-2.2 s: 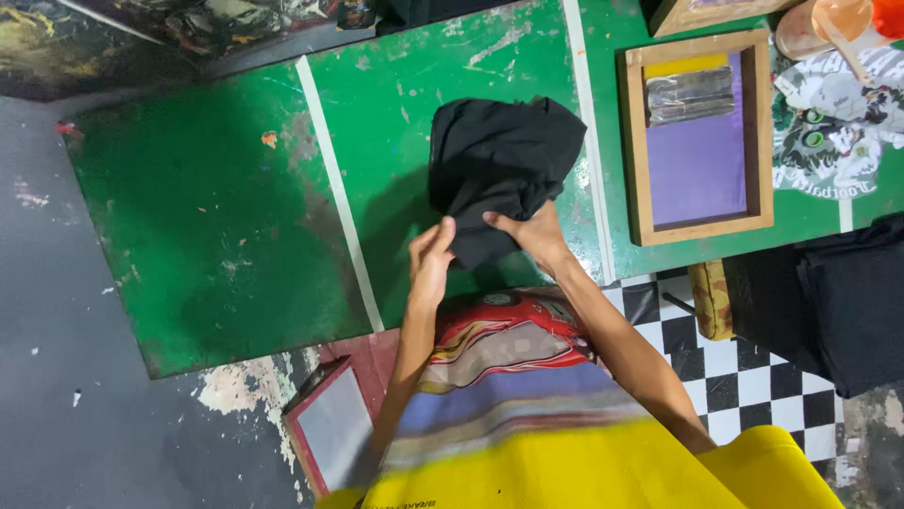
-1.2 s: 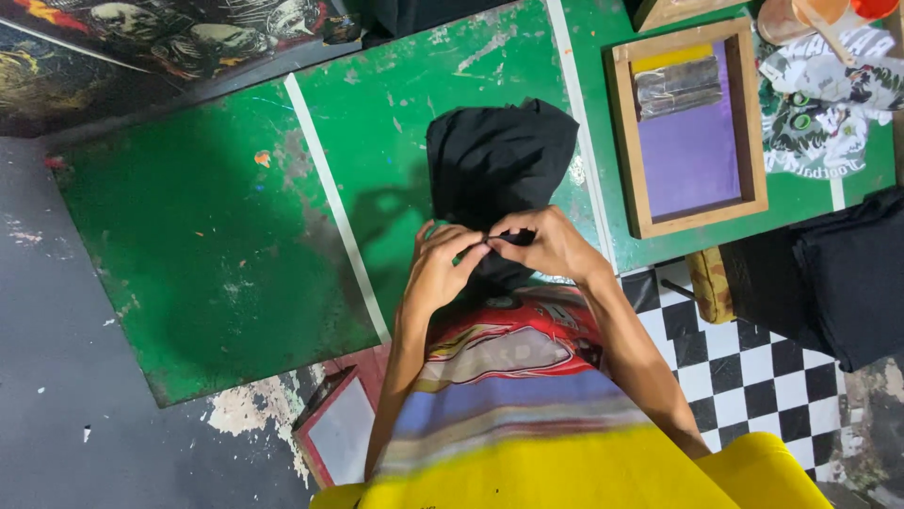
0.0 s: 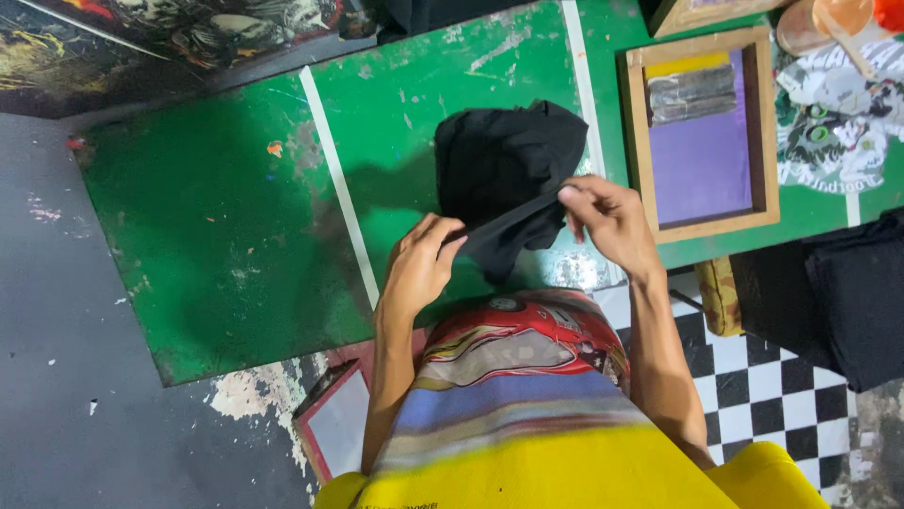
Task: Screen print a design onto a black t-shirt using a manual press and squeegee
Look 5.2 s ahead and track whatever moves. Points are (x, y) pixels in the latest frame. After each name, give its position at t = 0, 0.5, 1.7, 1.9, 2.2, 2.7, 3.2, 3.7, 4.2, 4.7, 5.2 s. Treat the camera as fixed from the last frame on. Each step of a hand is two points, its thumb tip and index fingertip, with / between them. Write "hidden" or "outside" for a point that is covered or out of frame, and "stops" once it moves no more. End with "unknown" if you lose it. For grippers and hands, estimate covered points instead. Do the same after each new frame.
black t-shirt: (506, 178) (513, 164) (485, 189) (467, 202) (436, 190) (481, 181) (473, 183) (473, 176) stops
left hand: (460, 242)/(463, 229) (515, 262)/(517, 260) (392, 218)/(395, 185) (386, 226)/(385, 188) (363, 207)/(361, 172) (475, 217)/(484, 210) (472, 259)/(464, 211) (491, 230)/(486, 200) (488, 235)/(484, 215) (481, 240)/(486, 215) (487, 236)/(488, 219)
right hand: (564, 194)/(556, 195) (548, 210)/(567, 188) (496, 211)/(499, 202) (477, 223)/(500, 170) (510, 195)/(501, 196) (534, 237)/(527, 209) (542, 197)/(522, 179) (491, 224)/(495, 210) (498, 225)/(497, 214) (494, 234)/(489, 223) (492, 248)/(493, 226)

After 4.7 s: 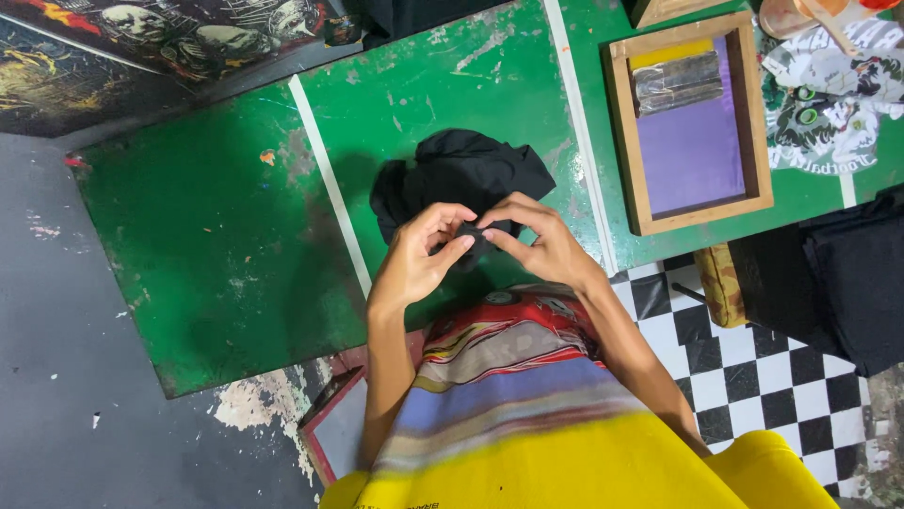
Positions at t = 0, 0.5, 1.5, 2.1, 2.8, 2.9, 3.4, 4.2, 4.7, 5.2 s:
black t-shirt: (459, 177) (460, 176) (456, 197) (471, 187) (470, 182) (470, 179) (469, 181) (467, 182) (469, 186) (479, 190)
left hand: (470, 241)/(473, 215) (475, 236)/(476, 219) (504, 271)/(495, 280) (512, 248)/(517, 216) (524, 244)/(527, 227) (524, 242)/(530, 223) (524, 246)/(537, 212) (520, 236)/(529, 220) (524, 249)/(535, 241) (527, 253)/(537, 250)
right hand: (482, 234)/(476, 223) (481, 248)/(480, 226) (522, 272)/(534, 277) (539, 252)/(542, 255) (508, 249)/(509, 229) (507, 252)/(508, 231) (533, 242)/(527, 231) (530, 244)/(535, 234) (546, 247)/(544, 240) (568, 254)/(571, 255)

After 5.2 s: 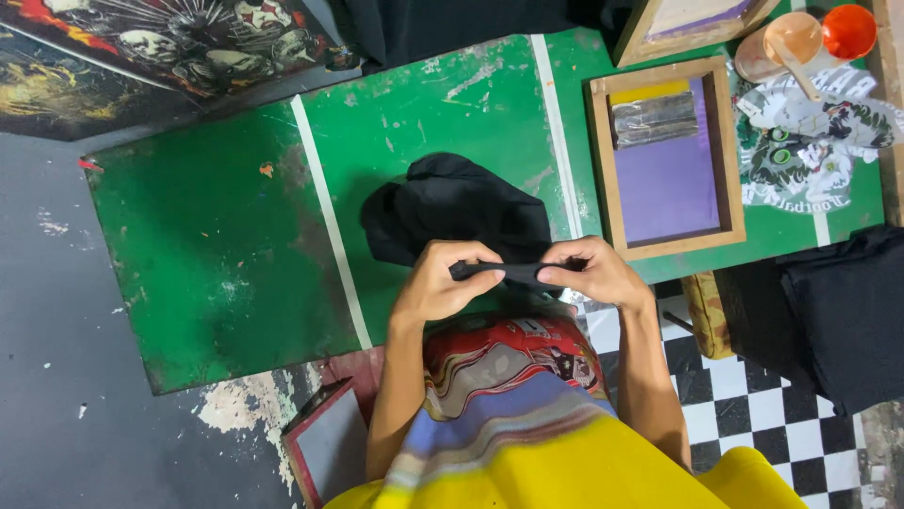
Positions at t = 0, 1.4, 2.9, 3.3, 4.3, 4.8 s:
black t-shirt: (455, 212) (450, 211) (474, 217) (460, 215) (462, 223) (454, 218)
left hand: (496, 274)/(505, 271) (475, 267)/(468, 270) (455, 287)/(443, 301) (457, 284)/(445, 301) (460, 289)/(452, 308) (471, 281)/(464, 291)
right hand: (539, 276)/(542, 277) (528, 262)/(536, 272) (588, 178)/(593, 176) (522, 240)/(526, 237) (599, 208)/(599, 215) (478, 284)/(484, 285)

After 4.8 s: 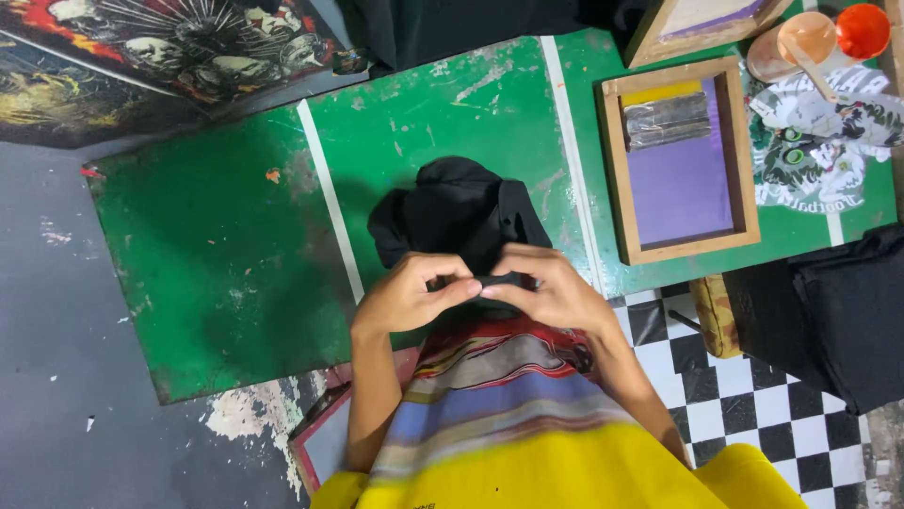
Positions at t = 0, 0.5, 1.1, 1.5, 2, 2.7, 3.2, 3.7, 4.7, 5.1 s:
black t-shirt: (458, 223) (457, 219) (471, 245) (451, 231) (472, 245) (466, 226) (496, 225) (496, 228) (494, 249) (489, 267)
left hand: (476, 286)/(469, 296) (494, 281)/(485, 296) (473, 299)/(461, 314) (484, 273)/(482, 293) (502, 322)/(487, 332) (487, 300)/(481, 307) (492, 345)/(487, 356) (443, 253)/(437, 248) (463, 231)/(450, 218) (467, 281)/(450, 261)
right hand: (483, 289)/(488, 290) (520, 273)/(512, 273) (609, 181)/(612, 177) (506, 278)/(507, 272) (605, 172)/(610, 175) (505, 268)/(504, 259) (673, 160)/(678, 173) (548, 193)/(566, 171) (516, 217)/(519, 210) (488, 233)/(484, 173)

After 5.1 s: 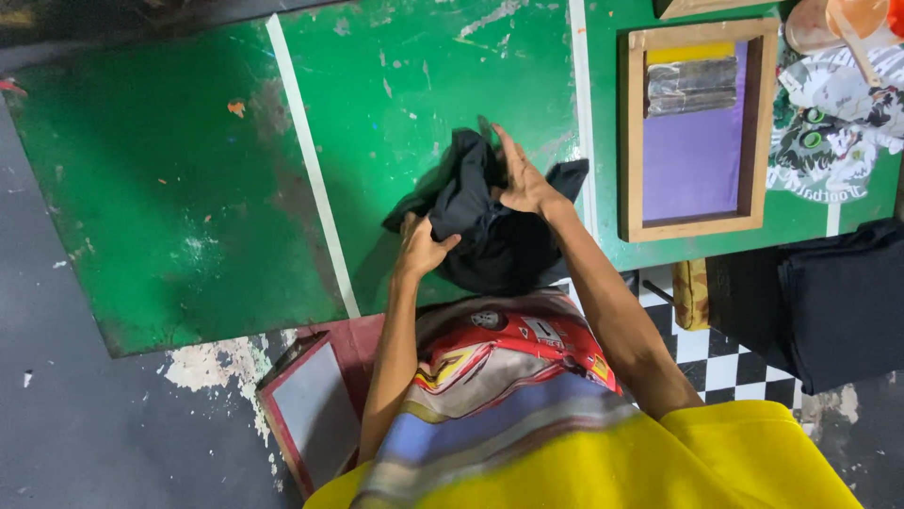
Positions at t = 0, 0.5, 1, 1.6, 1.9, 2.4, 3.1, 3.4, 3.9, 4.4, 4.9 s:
black t-shirt: (486, 226) (484, 266) (478, 262) (479, 238) (469, 243) (477, 249) (463, 247) (459, 200) (440, 149) (437, 162) (433, 163)
left hand: (460, 239)/(443, 214) (453, 251)/(440, 228) (431, 236)/(425, 227) (329, 236)/(313, 235) (368, 230)/(342, 226) (392, 230)/(386, 229) (409, 218)/(394, 194) (397, 138)/(378, 110) (361, 41)/(343, 15) (387, 242)/(378, 240) (370, 253)/(371, 253)
right hand: (490, 189)/(493, 119) (496, 247)/(503, 241) (524, 254)/(522, 250) (616, 208)/(612, 199) (574, 219)/(565, 209) (581, 224)/(587, 199) (518, 195)/(537, 167) (507, 108)/(527, 74) (482, 8)/outside (341, 36)/(340, 26) outside/(351, 7)

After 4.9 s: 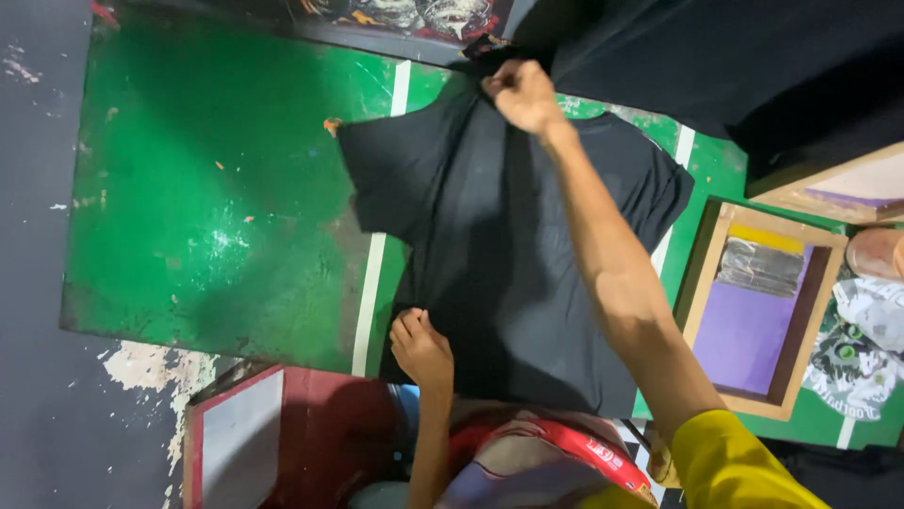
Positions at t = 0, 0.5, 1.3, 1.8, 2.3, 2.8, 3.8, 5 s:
black t-shirt: (516, 252) (528, 279) (531, 247) (533, 231) (532, 243) (526, 245) (568, 268) (550, 256)
left hand: (423, 315)/(421, 314) (412, 338)/(408, 333) (474, 144)/(466, 116) (416, 293)/(402, 288) (414, 312)/(409, 310) (432, 318)/(438, 319) (638, 167)/(645, 155) (667, 97)/(669, 100)
right hand: (489, 83)/(490, 91) (507, 88)/(504, 80) (605, 172)/(625, 148) (633, 294)/(664, 290) (634, 345)/(631, 345) (600, 337)/(600, 341) (604, 374)/(608, 378) (595, 377)/(597, 374)

